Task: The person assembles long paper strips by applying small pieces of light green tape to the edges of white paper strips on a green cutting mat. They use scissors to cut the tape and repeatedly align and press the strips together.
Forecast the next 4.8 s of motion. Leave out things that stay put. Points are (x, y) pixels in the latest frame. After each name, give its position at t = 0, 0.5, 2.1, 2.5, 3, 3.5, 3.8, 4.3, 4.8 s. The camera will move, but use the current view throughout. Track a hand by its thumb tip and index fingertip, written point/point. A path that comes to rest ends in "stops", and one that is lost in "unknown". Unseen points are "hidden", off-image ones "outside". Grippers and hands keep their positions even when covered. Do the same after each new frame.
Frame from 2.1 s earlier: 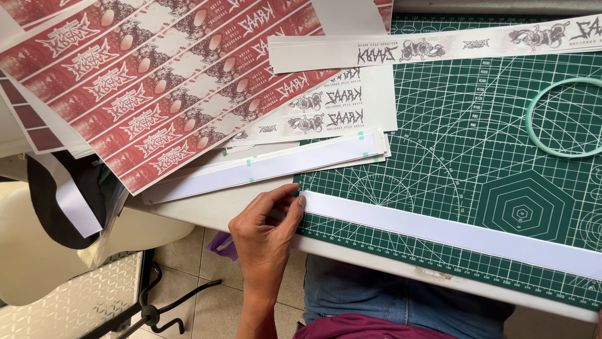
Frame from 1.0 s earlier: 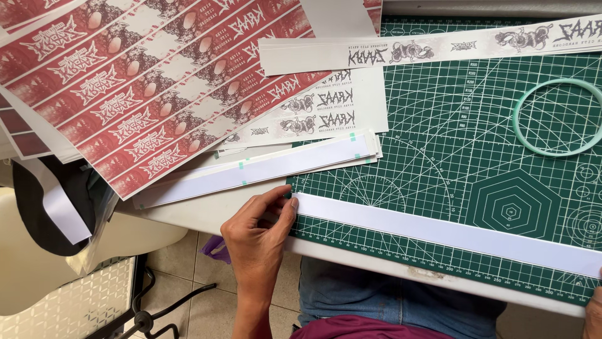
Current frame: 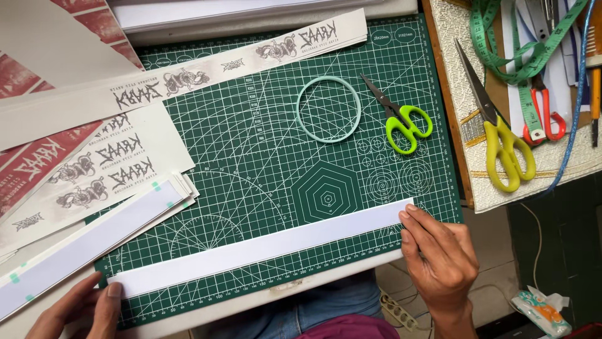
left hand: (113, 288)/(94, 284) (113, 288)/(92, 280) (105, 292)/(88, 279) (106, 293)/(90, 278) (107, 294)/(96, 288) (182, 275)/(163, 269) (348, 289)/(325, 244) (356, 294)/(328, 239) (357, 295)/(329, 240)
right hand: (403, 226)/(403, 213) (403, 228)/(403, 216) (396, 215)/(394, 203) (394, 215)/(392, 204) (396, 217)/(392, 206) (404, 230)/(403, 214) (405, 230)/(405, 215) (403, 230)/(406, 215) (405, 232)/(413, 212)

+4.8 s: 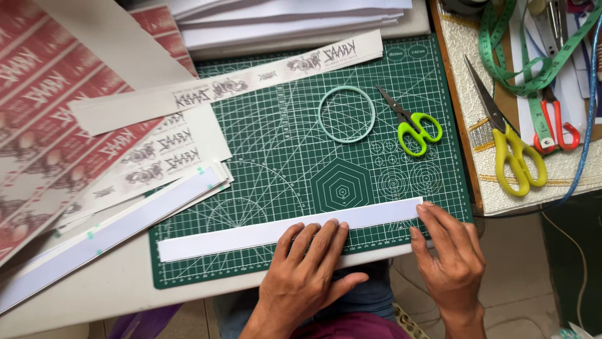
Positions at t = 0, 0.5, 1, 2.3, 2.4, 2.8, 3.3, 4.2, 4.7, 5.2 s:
light green tape roll: (346, 114) (346, 114) (347, 115) (317, 295) (317, 296) (335, 333) outside outside outside outside
small scissors with lime green handles: (411, 122) (411, 122) (411, 122) (411, 122) (411, 122) (411, 122) (411, 122) (411, 122) (410, 127) (400, 270)
left hand: (364, 276)/(340, 226) (370, 274)/(344, 228) (361, 329)/(341, 291) outside/(319, 333) outside/(321, 333) outside outside/(351, 333) outside outside/(326, 331) outside/(305, 319)
right hand: (413, 227)/(420, 208) (423, 232)/(432, 209) (390, 142)/(378, 127) outside/(349, 334) outside/(356, 338) outside outside/(355, 338) outside/(345, 329) (416, 150)/(417, 119) (407, 329)/(372, 283)

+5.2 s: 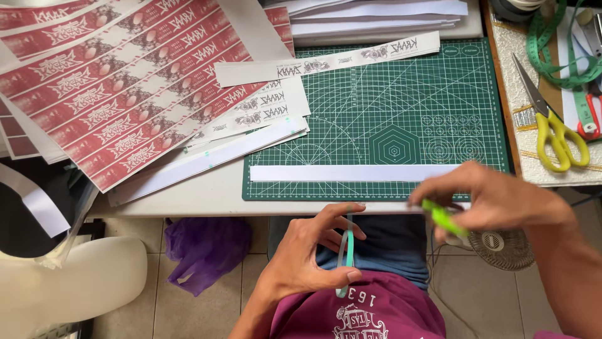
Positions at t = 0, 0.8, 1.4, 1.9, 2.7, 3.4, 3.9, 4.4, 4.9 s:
light green tape roll: (346, 261) (356, 267) (356, 268) (357, 268) (358, 268) (362, 250) (365, 247) (363, 257) (362, 264)
small scissors with lime green handles: (438, 215) (419, 242) (420, 239) (420, 239) (421, 238) (408, 217) (409, 217) (411, 215) (418, 221)
left hand: (355, 277)/(361, 205) (368, 288)/(373, 213) (371, 289)/(376, 212) (371, 289)/(376, 213) (371, 289)/(376, 214) (382, 276)/(368, 193) (383, 277)/(369, 214) (382, 274)/(376, 216) (374, 280)/(370, 217)
right hand: (440, 239)/(413, 210) (433, 279)/(395, 240) (433, 274)/(395, 237) (432, 274)/(395, 237) (425, 268)/(391, 234) (379, 236)/(378, 209) (379, 228)/(384, 207) (376, 227)/(378, 200) (393, 247)/(391, 209)

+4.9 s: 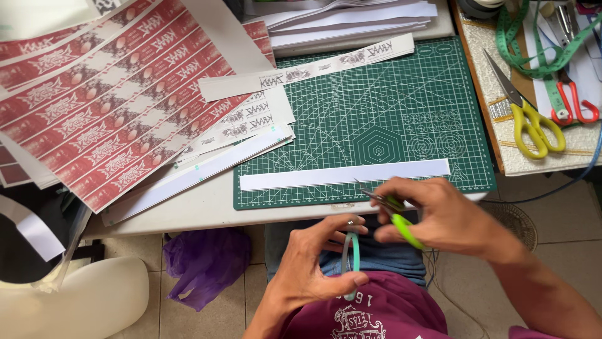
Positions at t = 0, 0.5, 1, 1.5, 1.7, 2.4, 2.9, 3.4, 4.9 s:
light green tape roll: (351, 263) (350, 265) (351, 266) (349, 258) (346, 240) (347, 241) (358, 255) (358, 262) (351, 273)
small scissors with lime green handles: (394, 215) (411, 245) (410, 245) (410, 239) (412, 222) (376, 217) (378, 206) (378, 206) (404, 249)
left hand: (362, 277)/(356, 216) (359, 280)/(359, 220) (361, 283)/(360, 222) (362, 277)/(353, 211) (367, 265)/(339, 193) (370, 265)/(341, 193) (375, 292)/(347, 202) (376, 292)/(338, 195) (364, 301)/(334, 197)
right hand: (380, 243)/(375, 207) (421, 285)/(386, 247) (416, 283)/(385, 249) (417, 278)/(386, 242) (392, 250)/(381, 215) (364, 231)/(364, 196) (365, 223)/(366, 177) (365, 223)/(364, 176) (409, 287)/(378, 248)

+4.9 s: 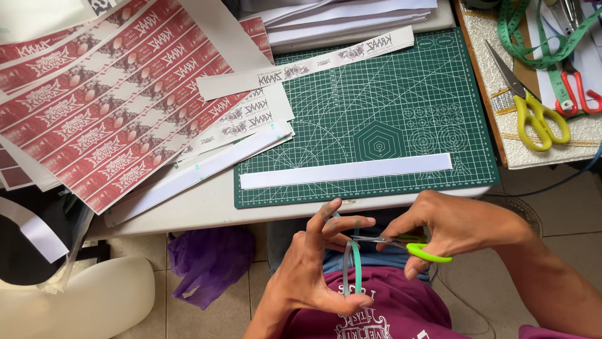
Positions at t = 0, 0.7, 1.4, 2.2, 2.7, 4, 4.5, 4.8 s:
light green tape roll: (352, 270) (350, 256) (356, 249) (358, 255) (358, 263) (354, 264) (349, 251) (352, 241)
small scissors with lime green handles: (406, 246) (417, 212) (381, 212) (382, 202) (391, 200) (407, 240) (425, 236) (400, 210)
left hand: (366, 298)/(334, 195) (368, 285)/(322, 190) (377, 283)/(332, 196) (373, 281)/(338, 201) (371, 293)/(335, 201) (366, 294)/(332, 202) (367, 282)/(318, 196) (374, 271)/(324, 200)
right hand: (411, 284)/(380, 245) (393, 236)/(382, 198) (361, 229)/(360, 158) (366, 217)/(362, 144) (372, 225)/(364, 169) (409, 275)/(381, 235) (423, 279)/(388, 237) (377, 231)/(366, 178)

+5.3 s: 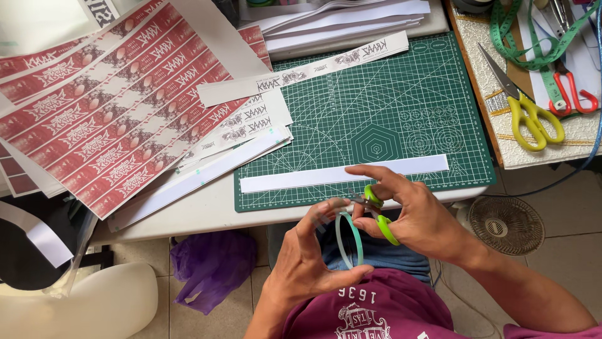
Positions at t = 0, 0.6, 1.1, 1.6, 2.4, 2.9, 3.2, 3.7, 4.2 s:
light green tape roll: (350, 241) (350, 238) (351, 246) (349, 258) (347, 261) (336, 262) stops
small scissors with lime green handles: (374, 211) (375, 201) (378, 195) (374, 196) (372, 200) (394, 243) stops
left hand: (371, 271)/(322, 200) (371, 266)/(324, 196) (370, 271)/(322, 194) (365, 275)/(323, 196) (359, 286)/(315, 202) (346, 291)/(299, 202) (349, 288)/(303, 201) stops
right hand: (357, 228)/(348, 169) (357, 216)/(352, 157) (359, 212)/(354, 150) (356, 213)/(350, 151) (357, 221)/(344, 170) (394, 281)/(370, 245) (395, 286)/(363, 247) (393, 283)/(361, 243) (392, 276)/(364, 240)

